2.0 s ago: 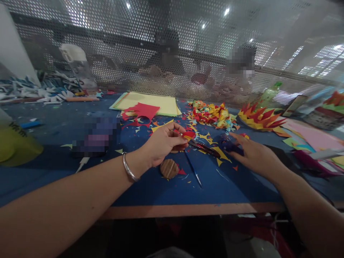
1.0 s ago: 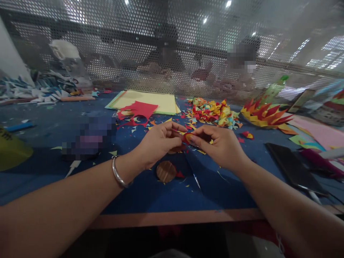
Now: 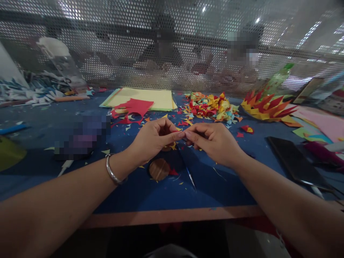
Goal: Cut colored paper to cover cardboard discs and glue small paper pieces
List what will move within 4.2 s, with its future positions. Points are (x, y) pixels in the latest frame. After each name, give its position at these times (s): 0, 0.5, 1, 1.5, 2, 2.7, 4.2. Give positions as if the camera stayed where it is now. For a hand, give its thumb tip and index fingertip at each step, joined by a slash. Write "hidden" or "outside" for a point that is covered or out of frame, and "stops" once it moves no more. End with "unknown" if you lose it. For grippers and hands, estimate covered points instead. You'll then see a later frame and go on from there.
left hand: (189, 135)/(175, 134) (189, 135)/(175, 136) (182, 125)/(175, 133) (183, 129)/(175, 130) (183, 129)/(177, 131) (182, 130)/(177, 132) (182, 141)/(179, 132)
right hand: (185, 133)/(184, 142) (184, 136)/(183, 141) (187, 133)/(184, 137) (183, 138)/(180, 137) (182, 138)/(180, 133) (183, 138)/(181, 136) (186, 140)/(185, 144)

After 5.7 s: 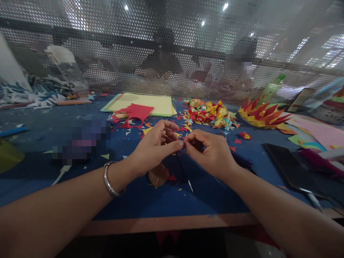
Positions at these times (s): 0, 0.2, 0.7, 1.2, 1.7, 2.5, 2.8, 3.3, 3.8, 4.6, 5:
blue hot glue gun: (242, 162) (242, 162) (242, 162) (242, 162) (242, 162) (231, 153) (227, 150) (232, 150) (245, 141) (245, 154) (227, 160)
left hand: (187, 141)/(178, 130) (183, 144)/(180, 131) (177, 145)/(180, 145) (185, 142)/(180, 131) (184, 148)/(180, 127) (175, 147)/(179, 138) (179, 149)/(181, 140) (177, 142)/(179, 139) (178, 145)/(177, 143) (173, 148)/(178, 147) (174, 151)/(179, 150)
right hand: (185, 145)/(186, 150) (187, 145)/(187, 149) (186, 146)/(186, 150) (184, 147)/(184, 151) (187, 144)/(188, 148) (193, 143)/(193, 143) (224, 153)/(224, 146) (230, 153)/(231, 147) (250, 143)/(245, 148) (244, 164)/(242, 180) (232, 173)/(231, 185)

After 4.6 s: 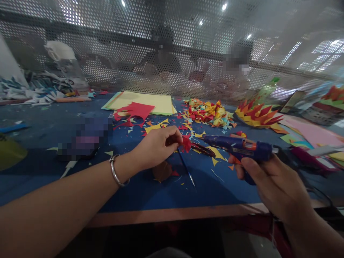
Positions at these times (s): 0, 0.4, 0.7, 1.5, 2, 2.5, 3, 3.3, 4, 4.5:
small red and yellow paper piece: (186, 144) (188, 146) (188, 148) stops
blue hot glue gun: (243, 149) (227, 155) (227, 156) (226, 159) (227, 159) (226, 160) (227, 160) (229, 159) (236, 155) (238, 155)
left hand: (175, 145)/(180, 144) (177, 148)/(182, 147) (177, 149)/(183, 149) (177, 149)/(184, 151) (177, 150)/(183, 151) (177, 150)/(183, 152) (177, 151)/(184, 152) (176, 151)/(183, 152) (180, 150)/(185, 150) (179, 150)/(185, 150)
right hand: (242, 159)/(240, 174) (231, 166)/(230, 178) (229, 167)/(216, 155) (226, 170)/(217, 157) (227, 170)/(217, 156) (226, 172)/(216, 156) (228, 171)/(218, 157) (228, 169)/(219, 155) (235, 166)/(233, 181) (226, 167)/(231, 179)

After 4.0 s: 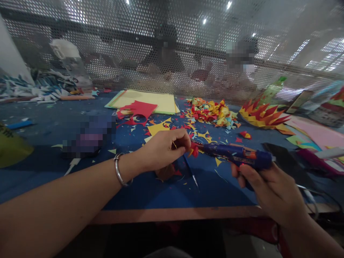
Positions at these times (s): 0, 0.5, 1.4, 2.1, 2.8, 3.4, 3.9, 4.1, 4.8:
small red and yellow paper piece: (193, 150) (193, 148) (194, 149) (189, 147) (195, 139) (191, 136) stops
blue hot glue gun: (242, 156) (243, 155) (239, 159) (269, 154) (254, 165) stops
left hand: (183, 149)/(188, 149) (182, 149)/(189, 149) (184, 150)/(189, 149) (181, 147)/(184, 147) (191, 142)/(188, 135) (188, 136)/(186, 132) (191, 141)/(188, 141) (192, 140)/(187, 135) (190, 143)/(188, 132)
right hand: (240, 167)/(237, 182) (231, 167)/(235, 180) (227, 169)/(225, 168) (249, 162)/(254, 169) (236, 157)/(231, 140) (194, 136)/(192, 140) (192, 140)/(189, 143) (193, 139)/(187, 141) (191, 138)/(191, 144)

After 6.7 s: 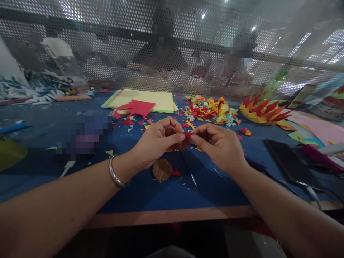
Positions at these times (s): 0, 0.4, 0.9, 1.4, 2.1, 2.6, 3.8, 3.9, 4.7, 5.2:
left hand: (189, 136)/(181, 133) (187, 138)/(184, 136) (185, 140)/(185, 140) (185, 140)/(185, 139) (189, 143)/(183, 138) (194, 140)/(184, 140) (190, 137)/(179, 135) stops

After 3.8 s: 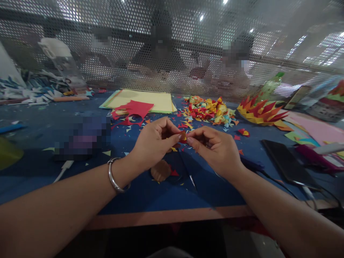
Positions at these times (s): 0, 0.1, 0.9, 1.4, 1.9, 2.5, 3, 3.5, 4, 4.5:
small red and yellow paper piece: (183, 137) (183, 137) (184, 138) (183, 137) (178, 133) (179, 138) (184, 137) (183, 137) (181, 140) (183, 137)
left hand: (188, 137)/(177, 135) (188, 137)/(177, 136) (191, 138)/(177, 137) (193, 135)/(176, 136) (181, 132)/(170, 130) (181, 136)/(174, 135) (189, 140)/(185, 140) (182, 144)/(185, 142) (181, 146)/(188, 138) (187, 142)/(179, 129)

